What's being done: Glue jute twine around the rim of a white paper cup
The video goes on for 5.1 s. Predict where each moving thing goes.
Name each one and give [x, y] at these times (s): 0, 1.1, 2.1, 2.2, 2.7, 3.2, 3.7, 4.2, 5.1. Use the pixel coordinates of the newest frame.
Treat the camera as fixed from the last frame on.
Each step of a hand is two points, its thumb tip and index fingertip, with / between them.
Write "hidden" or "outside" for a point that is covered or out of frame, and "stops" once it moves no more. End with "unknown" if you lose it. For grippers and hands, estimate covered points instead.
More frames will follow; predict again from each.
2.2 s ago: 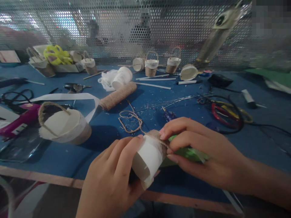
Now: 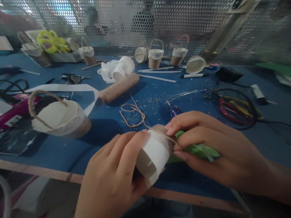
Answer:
left hand: [150, 158]/[147, 136] [149, 159]/[146, 135] [140, 157]/[147, 135] [141, 158]/[146, 136] [147, 157]/[147, 136] [147, 157]/[146, 135] [147, 156]/[146, 135] [154, 160]/[146, 135] [148, 159]/[147, 136]

